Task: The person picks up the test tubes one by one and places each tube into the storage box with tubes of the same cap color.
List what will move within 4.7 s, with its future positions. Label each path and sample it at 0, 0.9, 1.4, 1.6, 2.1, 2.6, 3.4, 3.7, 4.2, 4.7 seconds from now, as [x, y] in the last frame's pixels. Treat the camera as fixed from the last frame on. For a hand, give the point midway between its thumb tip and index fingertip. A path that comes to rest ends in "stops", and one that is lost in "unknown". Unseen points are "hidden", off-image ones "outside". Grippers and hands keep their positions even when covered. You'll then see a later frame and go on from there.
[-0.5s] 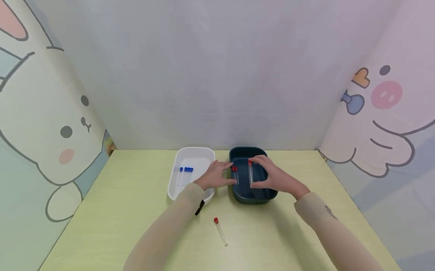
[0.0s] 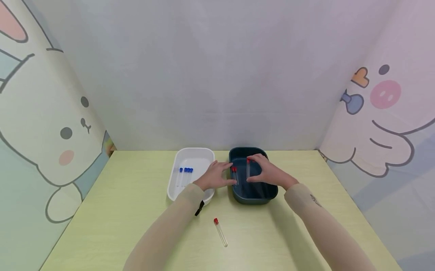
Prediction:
red-capped test tube: [249, 170] [241, 174] stops
right hand: [248, 169] [240, 175] [238, 176] [238, 175] [243, 173] [239, 185] [225, 221] [223, 229] [218, 238] [219, 239]

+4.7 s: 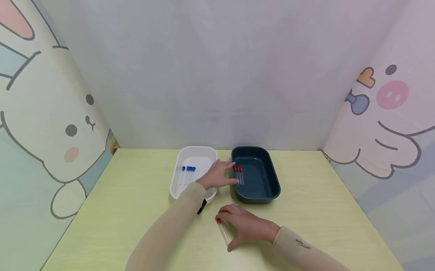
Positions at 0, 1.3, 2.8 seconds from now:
red-capped test tube: [223, 232] [239, 204] [250, 169]
right hand: [221, 238] [236, 206] [249, 169]

